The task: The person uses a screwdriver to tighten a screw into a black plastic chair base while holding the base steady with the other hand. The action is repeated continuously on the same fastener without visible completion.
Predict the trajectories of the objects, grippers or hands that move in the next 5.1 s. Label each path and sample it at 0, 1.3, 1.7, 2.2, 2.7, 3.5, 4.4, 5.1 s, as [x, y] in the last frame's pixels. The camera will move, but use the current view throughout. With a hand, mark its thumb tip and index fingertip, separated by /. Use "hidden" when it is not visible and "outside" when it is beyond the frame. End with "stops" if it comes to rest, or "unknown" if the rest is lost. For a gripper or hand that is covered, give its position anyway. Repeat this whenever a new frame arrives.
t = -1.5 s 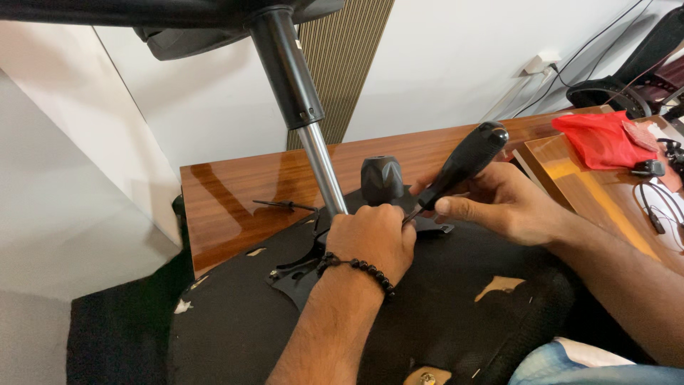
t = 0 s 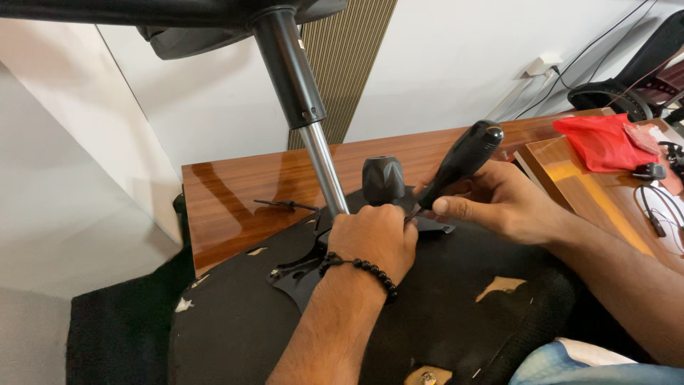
left hand: [412, 225]/[396, 238] [414, 223]/[401, 236] [414, 223]/[400, 236] [416, 227]/[399, 237] [414, 220]/[401, 231] [411, 223]/[400, 230] [415, 216]/[407, 224] [414, 218]/[401, 229]
right hand: [442, 209]/[427, 191] [439, 216]/[417, 192] [438, 210]/[419, 177] [442, 219]/[421, 195] [440, 210]/[417, 195] [444, 212]/[425, 191] [444, 200]/[427, 188] [448, 198]/[432, 180]

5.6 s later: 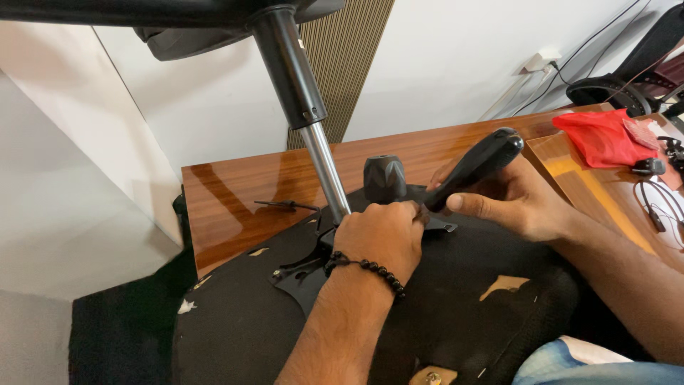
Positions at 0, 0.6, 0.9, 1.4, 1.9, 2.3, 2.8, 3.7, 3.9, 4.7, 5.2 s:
black-handled screwdriver: [469, 171] [473, 178] [474, 174] [469, 169] [471, 177] [475, 182] [458, 171] [454, 163] [466, 171] [466, 166] [472, 170]
left hand: [420, 219]/[412, 228] [425, 222]/[418, 232] [420, 219]/[415, 225] [419, 220]/[411, 221] [388, 240]/[412, 221] [415, 231]/[421, 227] [411, 221]/[413, 217] [415, 220]/[409, 225] stops
right hand: [455, 203]/[443, 185] [456, 211]/[446, 192] [457, 207]/[448, 185] [455, 203]/[439, 179] [456, 210]/[443, 188] [459, 216]/[440, 186] [453, 202]/[436, 182] [441, 209]/[425, 194] [439, 214]/[427, 190] [442, 206]/[425, 188] [447, 209]/[426, 175]

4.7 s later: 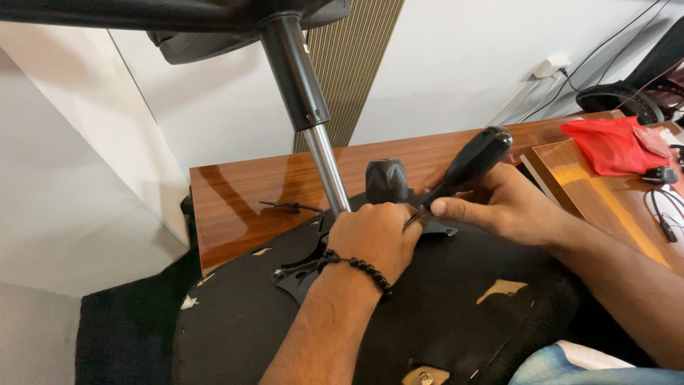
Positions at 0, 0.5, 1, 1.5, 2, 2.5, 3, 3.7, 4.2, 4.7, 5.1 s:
black-handled screwdriver: [465, 170] [469, 174] [460, 169] [454, 168] [460, 170] [456, 168] [457, 168] [466, 172] [451, 161] [455, 164] [462, 165]
right hand: [441, 210]/[425, 192] [445, 212]/[425, 179] [446, 206]/[425, 189] [441, 206]/[428, 187] [439, 210]/[432, 195] [453, 209]/[431, 181] [442, 208]/[431, 192] [446, 209]/[426, 191] [446, 198]/[429, 173] [446, 203]/[434, 186] [450, 203]/[436, 187]

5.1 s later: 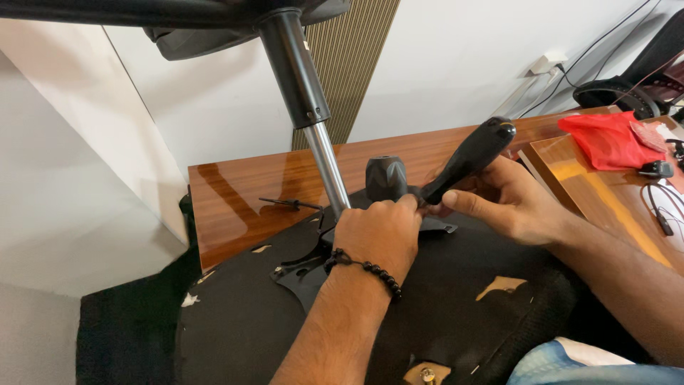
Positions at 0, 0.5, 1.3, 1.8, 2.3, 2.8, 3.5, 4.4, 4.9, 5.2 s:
black-handled screwdriver: [465, 163] [467, 170] [476, 176] [476, 177] [474, 173] [467, 166] [471, 175] [458, 173] [461, 172] [443, 162]
left hand: [421, 212]/[404, 219] [420, 217]/[405, 231] [425, 223]/[411, 230] [414, 226]/[404, 229] [410, 230]/[399, 238] [410, 227]/[406, 227] [412, 234]/[412, 231] [412, 238]/[411, 231] [412, 234]/[404, 222] [410, 233]/[402, 231]
right hand: [453, 200]/[439, 184] [446, 208]/[438, 194] [446, 212]/[454, 190] [448, 217]/[426, 198] [441, 213]/[432, 195] [443, 210]/[423, 195] [448, 222]/[422, 200] [443, 215]/[418, 198] [443, 216]/[418, 192] [438, 203]/[412, 188]

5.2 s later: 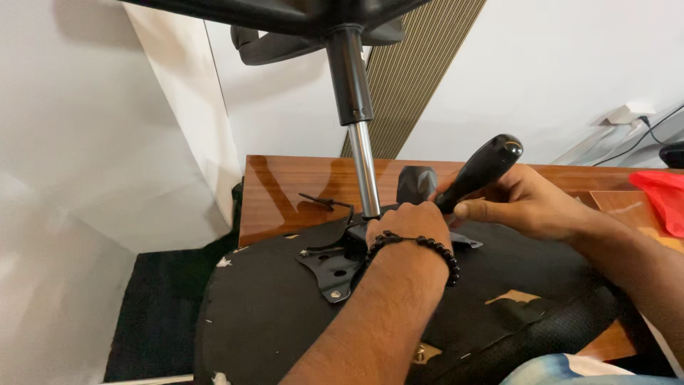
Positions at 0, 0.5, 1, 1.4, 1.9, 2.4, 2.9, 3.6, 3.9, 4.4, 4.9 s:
black-handled screwdriver: [477, 175] [497, 216] [477, 190] [478, 184] [482, 179] [488, 182] [494, 178] [484, 176] [486, 190] [503, 193] [505, 202]
left hand: [432, 236]/[426, 235] [427, 234]/[425, 230] [432, 236]/[416, 231] [428, 243]/[416, 232] [441, 225]/[421, 235] [446, 221]/[427, 232] [448, 221]/[424, 239] [440, 225]/[423, 236] [438, 235]/[421, 241] [444, 229]/[440, 229] [449, 234]/[442, 238]
right hand: [465, 213]/[443, 196] [475, 246]/[451, 220] [471, 231]/[444, 204] [468, 225]/[444, 203] [467, 222]/[447, 197] [461, 219]/[449, 202] [461, 217]/[451, 197] [471, 209]/[447, 196] [464, 224]/[454, 206] [481, 226]/[467, 204] [483, 235]/[471, 213]

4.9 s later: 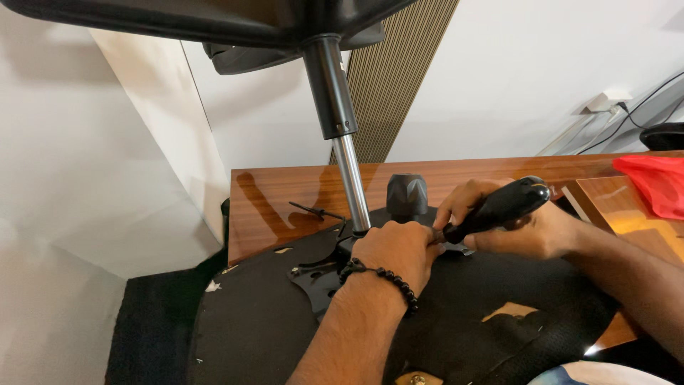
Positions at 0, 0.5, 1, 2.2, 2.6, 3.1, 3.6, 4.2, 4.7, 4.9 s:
black-handled screwdriver: [493, 211] [488, 207] [482, 208] [477, 199] [482, 201] [492, 214] [490, 216] [488, 214] [482, 210] [483, 208]
left hand: [440, 247]/[433, 250] [427, 253]/[425, 244] [429, 257]/[421, 254] [426, 253]/[418, 243] [431, 248]/[420, 242] [431, 253]/[420, 251] [434, 249]/[421, 248] stops
right hand: [474, 246]/[459, 225] [464, 242]/[449, 222] [462, 244]/[442, 223] [461, 235]/[441, 214] [464, 239]/[443, 216] [470, 248]/[452, 227] [470, 250]/[453, 227] [467, 249]/[450, 227] [463, 246]/[444, 227] [463, 245]/[444, 225]

